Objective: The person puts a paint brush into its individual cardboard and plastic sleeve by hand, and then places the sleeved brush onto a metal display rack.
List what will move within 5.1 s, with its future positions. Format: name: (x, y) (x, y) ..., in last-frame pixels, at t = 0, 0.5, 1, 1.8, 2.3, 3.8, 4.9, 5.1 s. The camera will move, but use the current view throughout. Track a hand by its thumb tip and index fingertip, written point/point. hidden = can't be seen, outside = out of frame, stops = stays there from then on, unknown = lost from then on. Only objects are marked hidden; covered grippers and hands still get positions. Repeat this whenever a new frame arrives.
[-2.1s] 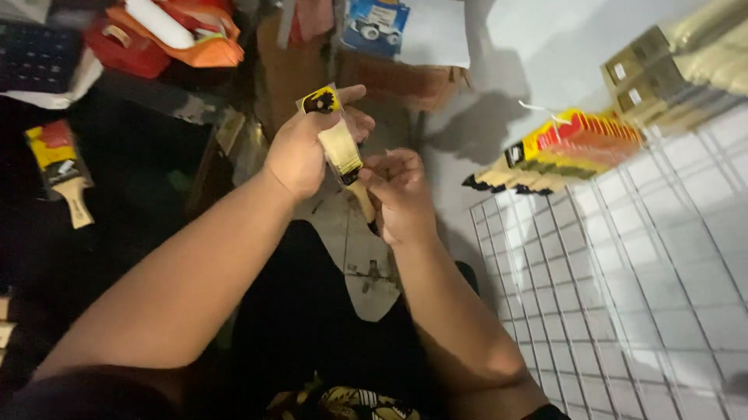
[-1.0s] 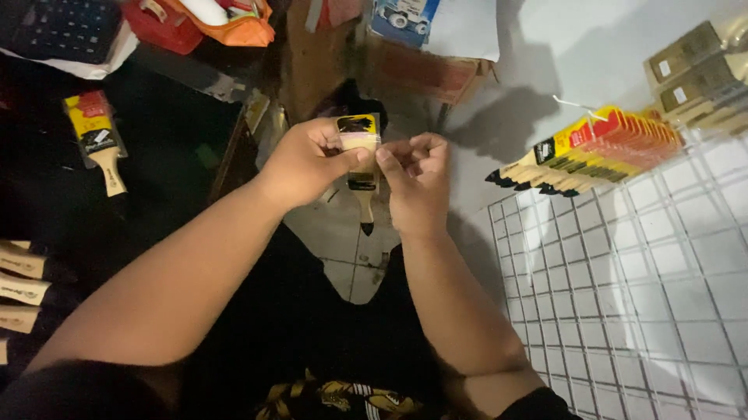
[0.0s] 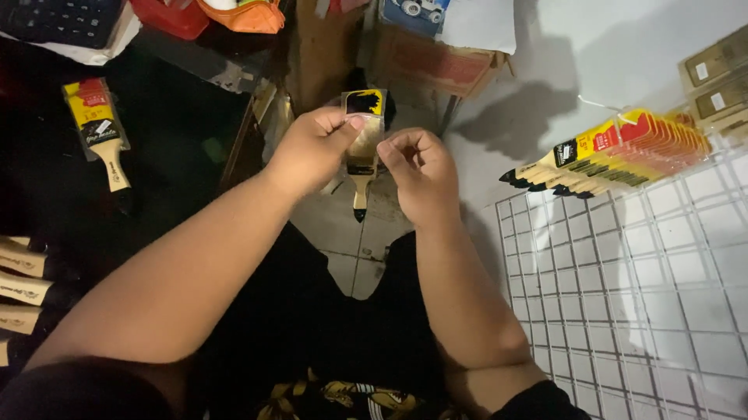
small paint brush in yellow-red sleeve: (363, 147) (371, 146) (373, 146) (377, 156) (379, 166) (406, 182) (437, 179) (458, 192)
left hand: (358, 115)/(368, 122) (364, 117)/(379, 120) (364, 122)/(381, 126) (385, 141)/(393, 138) (387, 152)/(391, 152) (395, 170)/(405, 159) (417, 161)/(433, 159) (434, 173)/(449, 177)
right hand: (381, 144)/(391, 153) (394, 149)/(406, 157) (388, 152)/(398, 161) (392, 143)/(405, 151) (403, 147)/(402, 153) (423, 181)/(421, 173) (449, 170)/(469, 154) (468, 171)/(469, 176)

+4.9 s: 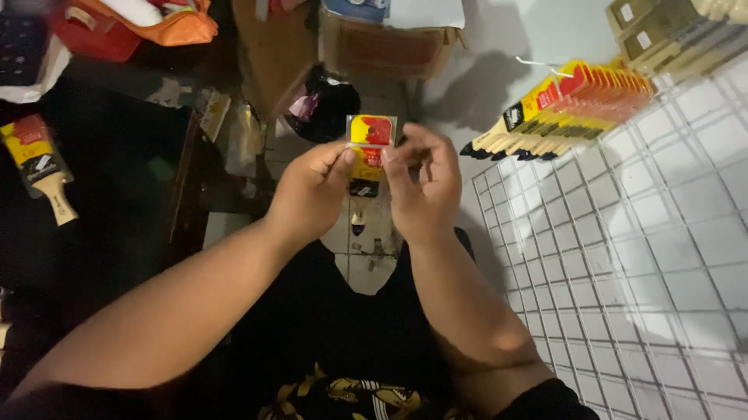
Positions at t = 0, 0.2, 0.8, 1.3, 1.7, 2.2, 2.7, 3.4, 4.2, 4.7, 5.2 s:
small paint brush in yellow-red sleeve: (368, 163) (381, 172) (463, 138) (511, 110) (517, 104) (527, 111) stops
small paint brush in yellow-red sleeve: (40, 165) (40, 165) (40, 165) (40, 165) (40, 165) (40, 165) (40, 165) (40, 165) (40, 165) (10, 139) (48, 138)
left hand: (353, 149)/(371, 145) (373, 158)/(391, 160) (480, 110)/(481, 118) (531, 76)/(526, 84) (540, 62)/(534, 71) (550, 76)/(547, 83) (545, 70)/(537, 73) (423, 99)/(415, 88) (149, 125)/(140, 117) (59, 160)/(2, 150) (61, 173)/(37, 150)
right hand: (383, 152)/(402, 133) (403, 151)/(411, 156) (498, 138)/(504, 144) (550, 99)/(546, 109) (562, 85)/(554, 98) (571, 92)/(560, 109) (565, 91)/(563, 115) (483, 94)/(493, 99) (243, 86)/(262, 76) (92, 138)/(91, 113) (63, 152)/(59, 136)

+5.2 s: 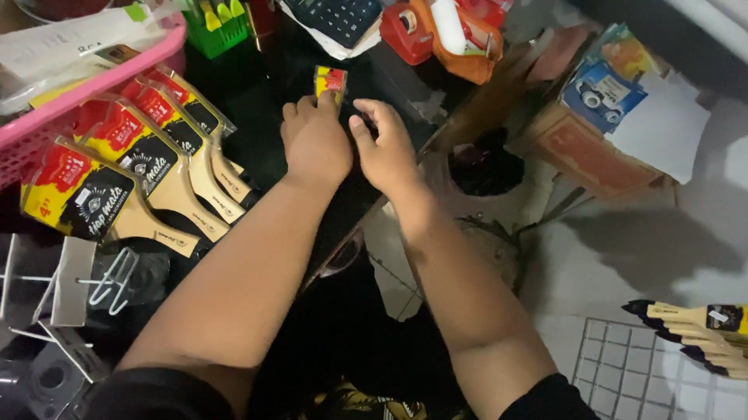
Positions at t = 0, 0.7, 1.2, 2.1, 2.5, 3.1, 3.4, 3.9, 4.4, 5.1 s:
small paint brush in yellow-red sleeve: (330, 91) (404, 107) (453, 152) (511, 208) (505, 211) (485, 193) (469, 181) (482, 182) (488, 197) (479, 208)
left hand: (329, 124)/(329, 100) (389, 127)/(396, 100) (415, 163)/(440, 132) (477, 210)/(488, 194) (474, 207)/(482, 194) (461, 194)/(473, 186) (445, 182)/(456, 177) (454, 189)/(462, 178) (460, 199)/(470, 185) (471, 198)/(485, 184)
right hand: (355, 117)/(356, 103) (412, 119)/(439, 90) (492, 134)/(494, 124) (558, 190)/(570, 176) (546, 191)/(548, 185) (554, 202)/(552, 193) (547, 208)/(541, 202) (531, 205)/(547, 185) (503, 197)/(519, 203) (487, 200)/(500, 210)

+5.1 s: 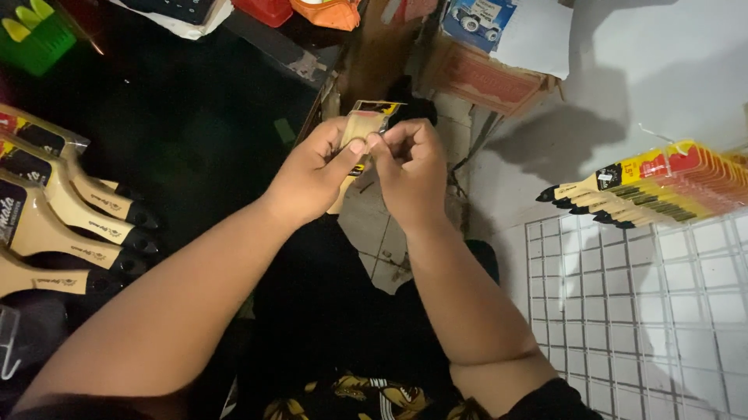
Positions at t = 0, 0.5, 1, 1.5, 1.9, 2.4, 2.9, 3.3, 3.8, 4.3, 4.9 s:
small paint brush in yellow-red sleeve: (360, 142) (360, 149) (371, 137) (394, 114) (384, 85) outside outside outside outside outside outside
left hand: (356, 137)/(367, 120) (349, 132)/(363, 125) (372, 125)/(382, 122) (397, 98)/(412, 105) (378, 65)/(386, 71) outside outside outside outside outside outside
right hand: (374, 135)/(390, 141) (372, 143)/(396, 138) (385, 128)/(386, 129) (409, 103)/(409, 104) (397, 73)/(400, 77) outside/(379, 0) outside outside outside outside (377, 10)/(389, 15)

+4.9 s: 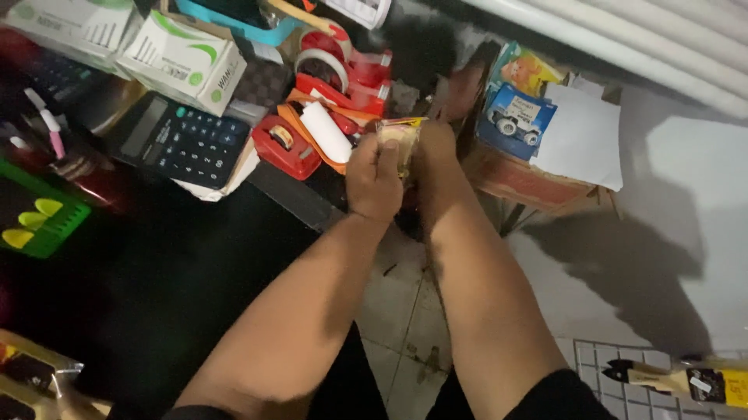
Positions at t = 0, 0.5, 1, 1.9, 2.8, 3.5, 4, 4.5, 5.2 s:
small paint brush in yellow-red sleeve: (397, 148) (438, 172) (514, 300) (515, 407) (508, 417) (490, 389) (474, 385) (460, 412) (493, 414)
left hand: (385, 133)/(392, 154) (431, 161)/(439, 166) (517, 303)/(511, 281) (500, 409)/(504, 387) outside (490, 414)/(502, 402) (482, 408)/(482, 385) (464, 399)/(463, 381) outside/(496, 411)
right hand: (405, 137)/(418, 141) (482, 187)/(476, 194) (530, 318)/(523, 303) (526, 418)/(521, 406) outside/(501, 402) (474, 393)/(470, 376) (473, 387)/(470, 405) outside/(465, 407) outside

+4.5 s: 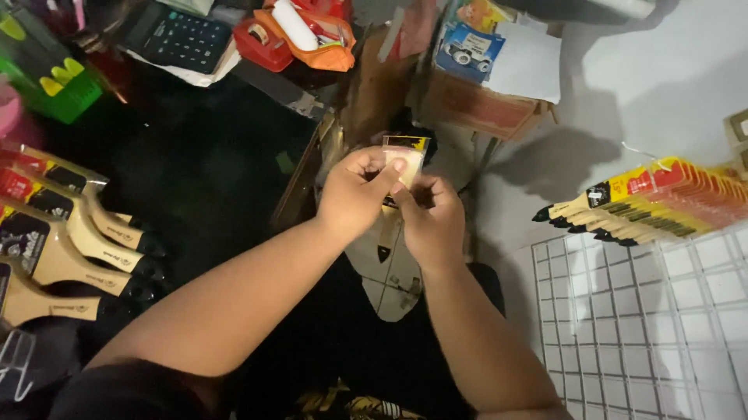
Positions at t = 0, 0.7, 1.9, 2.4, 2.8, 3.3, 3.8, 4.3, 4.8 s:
small paint brush in yellow-red sleeve: (400, 181) (423, 176) (440, 196) (437, 191) (483, 186) (589, 178) (641, 181) (645, 188) (630, 187)
left hand: (399, 159)/(399, 153) (423, 178)/(427, 179) (424, 186)/(427, 183) (420, 180)/(423, 180) (488, 153)/(486, 152) (602, 150)/(596, 158) (653, 151)/(648, 162) (662, 159)/(650, 162) (582, 141)/(578, 128)
right hand: (389, 186)/(408, 192) (427, 211)/(444, 191) (450, 202)/(453, 203) (460, 174)/(459, 177) (504, 174)/(515, 173) (626, 177)/(616, 177) (676, 179)/(660, 183) (677, 193)/(667, 199) (696, 200)/(700, 202)

